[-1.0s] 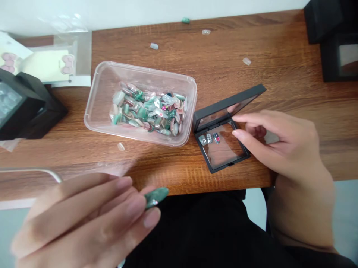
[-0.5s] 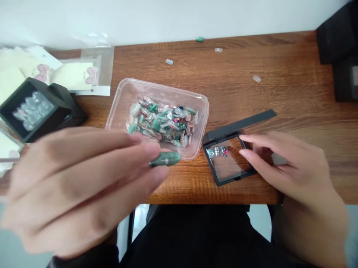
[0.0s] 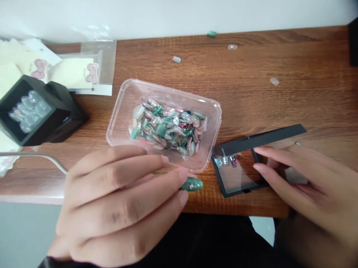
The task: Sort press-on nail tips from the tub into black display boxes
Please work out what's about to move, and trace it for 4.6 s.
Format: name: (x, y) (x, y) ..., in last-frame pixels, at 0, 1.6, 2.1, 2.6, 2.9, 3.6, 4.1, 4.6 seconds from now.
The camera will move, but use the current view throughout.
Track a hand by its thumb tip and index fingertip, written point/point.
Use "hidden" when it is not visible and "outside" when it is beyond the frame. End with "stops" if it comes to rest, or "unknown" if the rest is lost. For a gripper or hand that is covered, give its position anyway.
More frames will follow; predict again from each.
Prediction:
clear plastic tub of nail tips: (164, 125) (164, 125) (164, 125) (164, 125) (164, 125) (164, 126) (168, 127) (172, 127)
right hand: (260, 164)/(257, 153) (259, 171)/(255, 158) (261, 171)/(256, 155) (262, 168)/(258, 158) (259, 167)/(254, 157) (260, 169)/(254, 158) (258, 166)/(254, 161) (258, 167)/(256, 164)

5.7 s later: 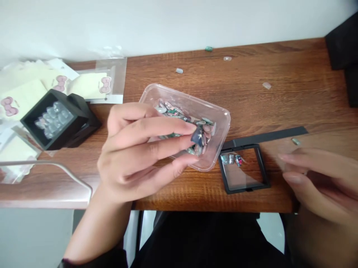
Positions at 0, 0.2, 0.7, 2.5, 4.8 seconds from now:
dark blue nail tip: (197, 136) (205, 144) (220, 179) hidden (247, 147)
left hand: (191, 157)/(194, 148) (199, 168)/(202, 156) (213, 234)/(214, 203) (197, 175)/(220, 175) unknown
right hand: (276, 171)/(289, 158) (274, 181)/(281, 172) (215, 194)/(198, 166) (252, 162)/(249, 166) (256, 153)/(262, 161)

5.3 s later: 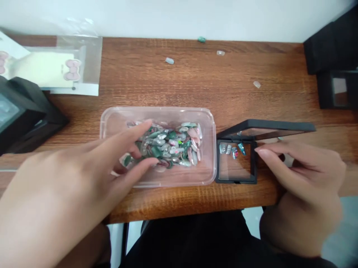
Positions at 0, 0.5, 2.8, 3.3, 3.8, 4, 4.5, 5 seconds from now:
clear plastic tub of nail tips: hidden (161, 154) (164, 155) (167, 153) (156, 156) (153, 159) (157, 162) (160, 160)

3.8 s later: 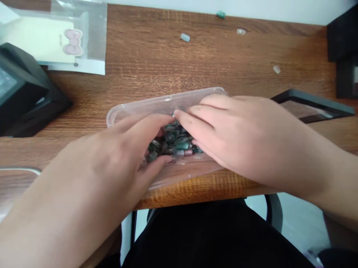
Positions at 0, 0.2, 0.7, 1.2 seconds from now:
clear plastic tub of nail tips: (173, 139) (172, 142) (178, 145) (182, 143)
left hand: (160, 147)/(165, 128) (156, 147)/(168, 120) (146, 154)/(169, 133) (165, 151)/(177, 142)
right hand: (204, 127)/(187, 131) (197, 140)/(180, 135) (218, 139)/(201, 151) (219, 138)/(203, 139)

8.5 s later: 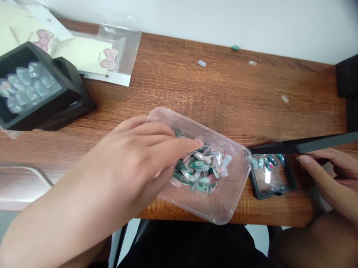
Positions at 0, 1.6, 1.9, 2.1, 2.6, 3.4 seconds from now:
left hand: (173, 156)/(197, 151) (169, 148)/(186, 108) (178, 156)/(190, 134) (174, 157)/(191, 137) (179, 150)/(189, 152) (177, 195)/(171, 160)

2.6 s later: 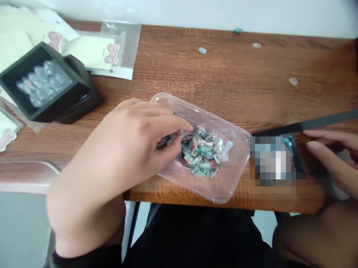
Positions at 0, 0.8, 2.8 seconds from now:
left hand: (179, 133)/(190, 136) (180, 176)/(173, 145) unknown

